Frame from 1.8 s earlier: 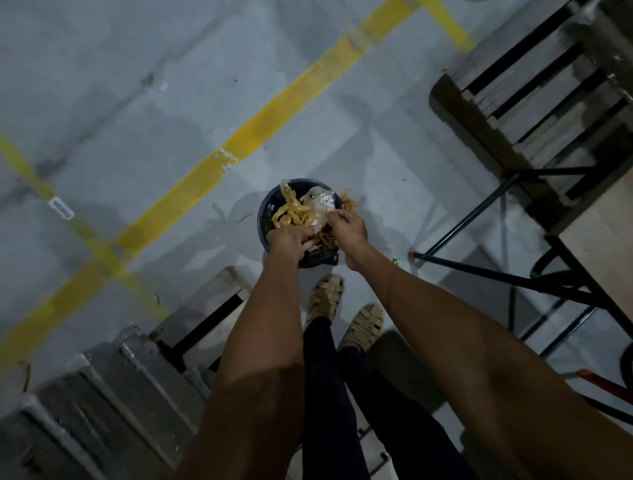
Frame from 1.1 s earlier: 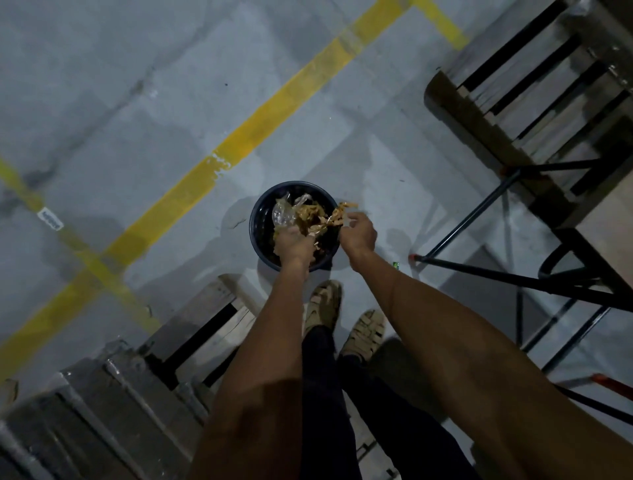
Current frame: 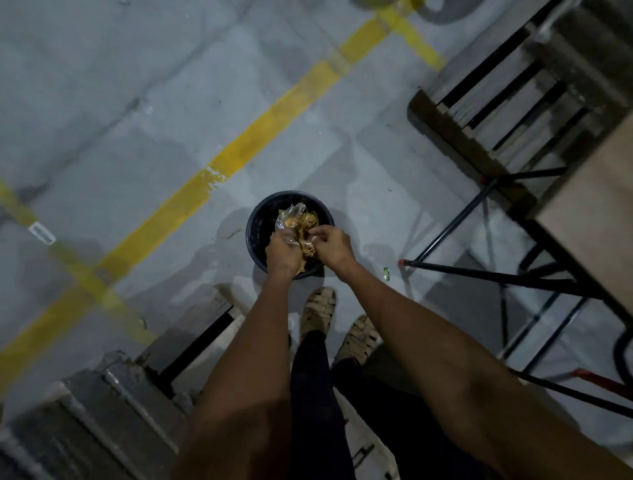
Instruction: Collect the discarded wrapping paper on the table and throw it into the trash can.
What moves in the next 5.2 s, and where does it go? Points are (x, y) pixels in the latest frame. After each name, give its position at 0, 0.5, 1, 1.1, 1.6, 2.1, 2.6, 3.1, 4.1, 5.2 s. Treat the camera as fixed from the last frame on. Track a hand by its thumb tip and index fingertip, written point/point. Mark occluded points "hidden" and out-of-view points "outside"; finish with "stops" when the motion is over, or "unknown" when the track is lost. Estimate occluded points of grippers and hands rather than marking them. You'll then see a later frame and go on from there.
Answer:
left hand: (289, 246)/(292, 235) (393, 254)/(395, 232) outside outside outside outside outside outside outside unknown
right hand: (316, 240)/(309, 236) (472, 276)/(461, 261) outside outside outside outside outside outside outside unknown

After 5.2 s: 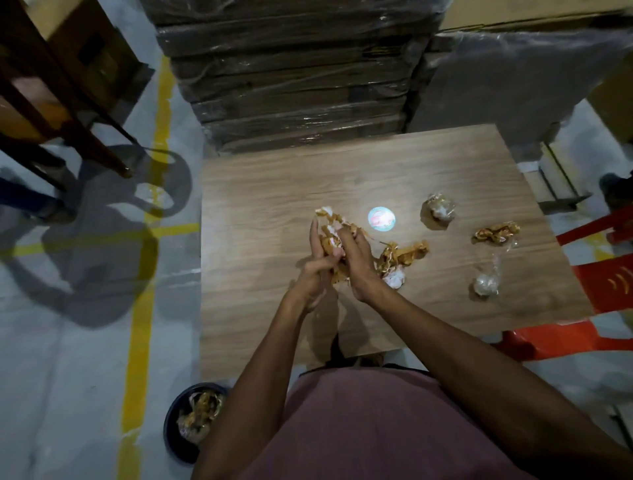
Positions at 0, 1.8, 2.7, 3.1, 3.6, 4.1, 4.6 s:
crumpled brown wrapping paper bundle: (333, 236) (130, 469) (182, 430) (195, 415) (194, 423) (201, 425) (201, 425)
left hand: (344, 256)/(320, 224) (108, 478)/(138, 456) (179, 448)/(172, 446) (202, 429)/(193, 418) (203, 432)/(184, 424) (182, 456)/(170, 439) (152, 456)/(153, 432)
right hand: (336, 230)/(330, 234) outside/(127, 475) (192, 424)/(190, 417) (198, 404)/(194, 393) (196, 413)/(195, 408) (195, 430)/(190, 412) (183, 430)/(183, 415)

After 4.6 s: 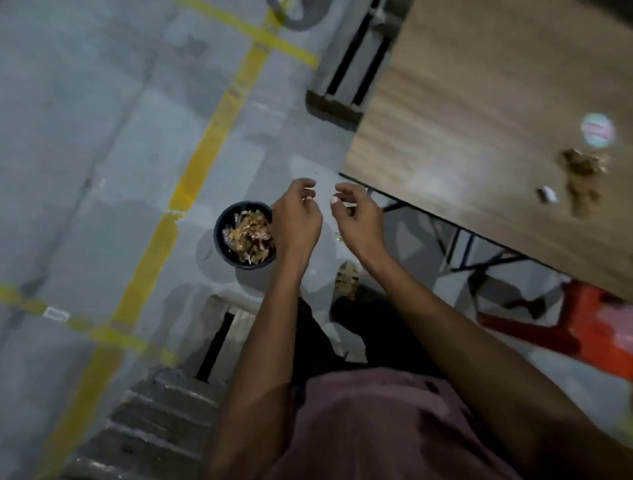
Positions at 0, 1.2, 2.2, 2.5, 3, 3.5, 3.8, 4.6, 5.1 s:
long crumpled brown wrapper: (584, 180) (584, 180) (603, 187) (615, 191) outside (520, 184) (413, 189) (250, 236) (252, 234)
clear plastic wrap ball: hidden outside outside outside outside outside (502, 194) (230, 209) (251, 221)
left hand: (303, 200)/(311, 181) (621, 249)/(589, 196) outside/(632, 169) outside outside (624, 171)/(615, 155) (458, 175)/(454, 162) (214, 209)/(233, 207) (238, 230)/(240, 226)
right hand: (336, 199)/(337, 188) outside outside outside outside (610, 175)/(573, 171) (481, 171)/(445, 170) (236, 198)/(238, 203) (251, 215)/(252, 218)

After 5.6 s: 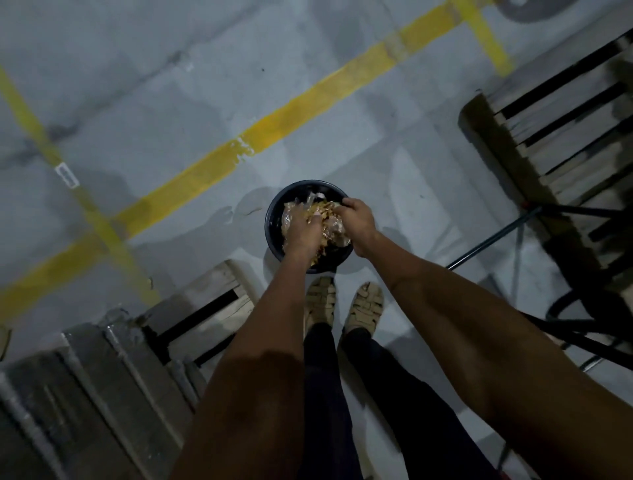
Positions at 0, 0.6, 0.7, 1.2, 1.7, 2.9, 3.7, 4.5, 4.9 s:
long crumpled brown wrapper: (320, 214) (305, 226) (305, 226) (305, 226) (305, 226) (305, 226) (305, 226) hidden hidden
twisted brown wrapper: outside outside outside outside outside outside outside (496, 353) (322, 212)
crumpled clear plastic wrapper: outside outside outside outside outside outside outside (544, 382) (359, 234)
left hand: (316, 214)/(303, 203) (415, 279)/(411, 263) (506, 325)/(496, 297) outside outside outside unknown
right hand: (335, 210)/(339, 203) (477, 288)/(474, 270) (558, 341)/(553, 314) outside outside outside outside (539, 316)/(480, 273) (337, 203)/(351, 215)

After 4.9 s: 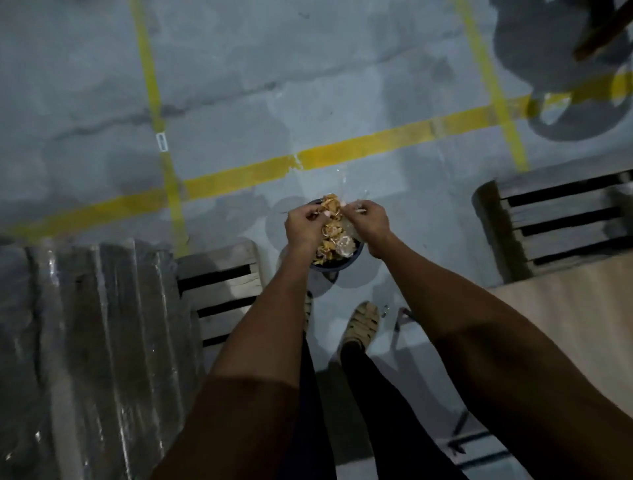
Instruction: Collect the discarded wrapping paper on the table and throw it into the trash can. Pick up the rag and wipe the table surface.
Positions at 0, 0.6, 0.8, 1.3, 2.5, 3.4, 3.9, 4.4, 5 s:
twisted brown wrapper: (330, 208) (317, 219) (319, 220) (306, 247) hidden hidden hidden hidden hidden
crumpled clear plastic wrapper: (347, 228) (336, 233) (336, 232) (325, 241) hidden hidden hidden hidden hidden
left hand: (328, 215)/(324, 212) (320, 226)/(315, 222) (318, 234)/(315, 235) (332, 218)/(330, 213) outside outside outside outside outside
right hand: (339, 205)/(346, 215) (323, 221)/(338, 215) (332, 224)/(342, 220) (365, 207)/(363, 208) outside outside outside outside outside

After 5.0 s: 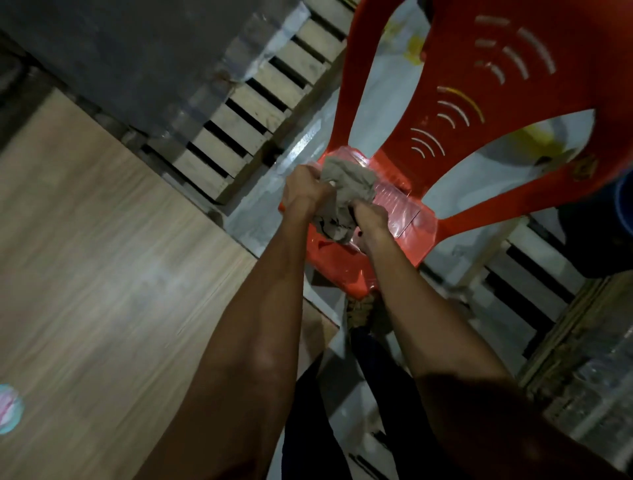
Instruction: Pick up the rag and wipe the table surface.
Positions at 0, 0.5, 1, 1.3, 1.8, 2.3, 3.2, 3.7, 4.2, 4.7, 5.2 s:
gray rag: (342, 196) (190, 309) outside (139, 400) (197, 364) (183, 387) (127, 333) (103, 295) (64, 252) (33, 222) outside
left hand: (334, 181)/(326, 183) (160, 299)/(142, 281) outside/(93, 470) outside/(138, 451) (163, 439)/(143, 409) (124, 402)/(96, 383) (50, 366)/(43, 349) (31, 326)/(37, 328) (23, 310)/outside (30, 309)/outside (30, 310)/outside
right hand: (344, 208)/(346, 208) (209, 311)/(201, 295) outside (162, 432)/(167, 371) (215, 404)/(213, 362) (201, 426)/(180, 383) (134, 373)/(127, 326) (108, 336)/(99, 290) (75, 295)/(65, 250) (45, 262)/(41, 219) outside

